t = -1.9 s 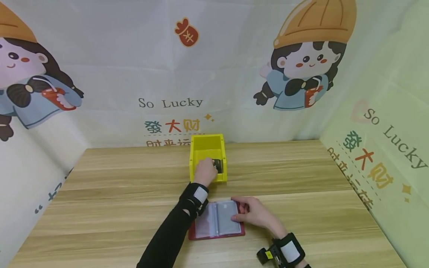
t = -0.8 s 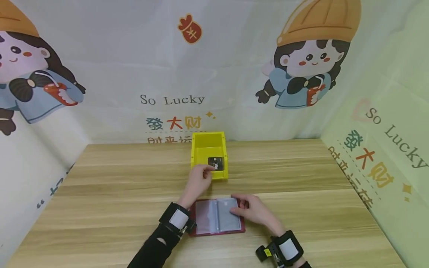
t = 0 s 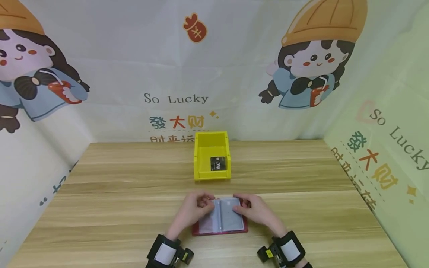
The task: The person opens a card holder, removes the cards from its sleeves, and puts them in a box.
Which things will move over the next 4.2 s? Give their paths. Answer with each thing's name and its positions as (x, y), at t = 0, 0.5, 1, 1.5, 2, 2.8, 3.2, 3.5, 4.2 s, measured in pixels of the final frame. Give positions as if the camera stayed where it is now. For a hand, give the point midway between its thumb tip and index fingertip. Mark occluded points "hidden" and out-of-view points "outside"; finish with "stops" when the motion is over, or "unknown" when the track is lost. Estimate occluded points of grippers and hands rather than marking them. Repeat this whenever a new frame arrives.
left hand: (209, 198) (209, 205) (209, 204) (209, 204) (209, 204) (209, 195) (209, 198) (204, 201) (200, 197)
right hand: (228, 196) (225, 197) (225, 197) (225, 198) (227, 198) (218, 200) (215, 207) (215, 208) (227, 201)

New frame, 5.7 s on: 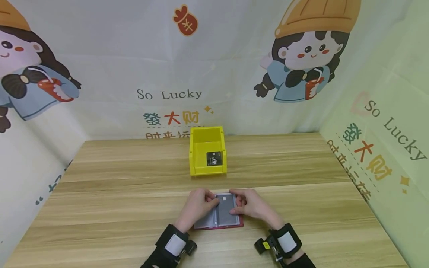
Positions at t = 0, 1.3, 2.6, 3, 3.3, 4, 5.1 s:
plain black chip card: (227, 210) (226, 210) (216, 210) (213, 208) (209, 206) (203, 189) (213, 155)
left hand: (212, 195) (211, 201) (203, 200) (202, 198) (201, 195) (194, 177) (205, 151)

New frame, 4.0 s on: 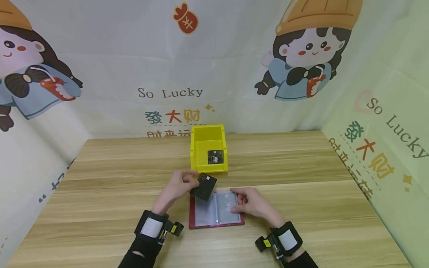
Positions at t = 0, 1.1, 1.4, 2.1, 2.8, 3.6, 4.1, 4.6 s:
plain black chip card: (204, 187) (214, 153) (214, 153) (218, 157) (220, 157) (215, 158) stops
left hand: (195, 176) (206, 149) (206, 148) (210, 156) (212, 157) (207, 192) (208, 197) (207, 198)

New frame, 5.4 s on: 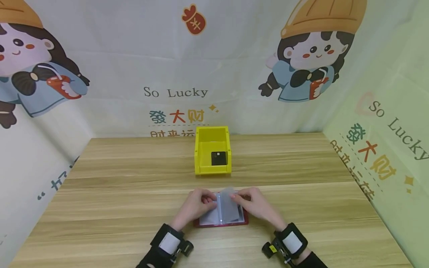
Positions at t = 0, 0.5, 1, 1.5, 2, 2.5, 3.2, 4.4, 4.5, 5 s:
left hand: (211, 198) (208, 190) (204, 194) (199, 191) (202, 194) (217, 196) (212, 192) stops
right hand: (226, 196) (218, 194) (215, 200) (210, 206) (220, 197) (230, 196) (224, 194) stops

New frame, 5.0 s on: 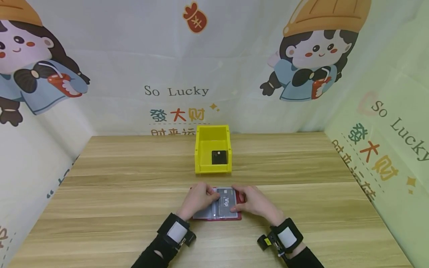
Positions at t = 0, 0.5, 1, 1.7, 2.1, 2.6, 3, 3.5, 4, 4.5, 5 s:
black VIP card: (226, 203) (225, 203) (226, 202) (223, 202) (219, 203) (216, 202) (209, 198) (214, 182) (217, 163) (218, 154) (219, 153)
left hand: (212, 194) (212, 195) (212, 195) (209, 195) (206, 195) (205, 195) (201, 188) (203, 173) (206, 156) (207, 146) (210, 147)

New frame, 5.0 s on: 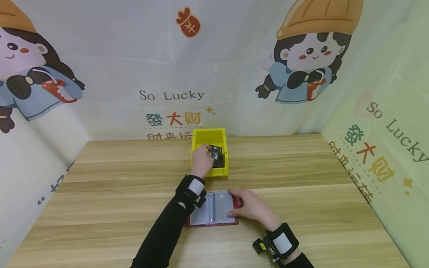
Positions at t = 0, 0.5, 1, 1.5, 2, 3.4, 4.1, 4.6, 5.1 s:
left hand: (206, 150) (208, 155) (210, 160) (209, 161) (209, 170) (207, 198) (207, 198) (207, 195) (201, 188)
right hand: (222, 197) (222, 198) (222, 198) (222, 197) (222, 197) (219, 194) (221, 195) (217, 196) (209, 200)

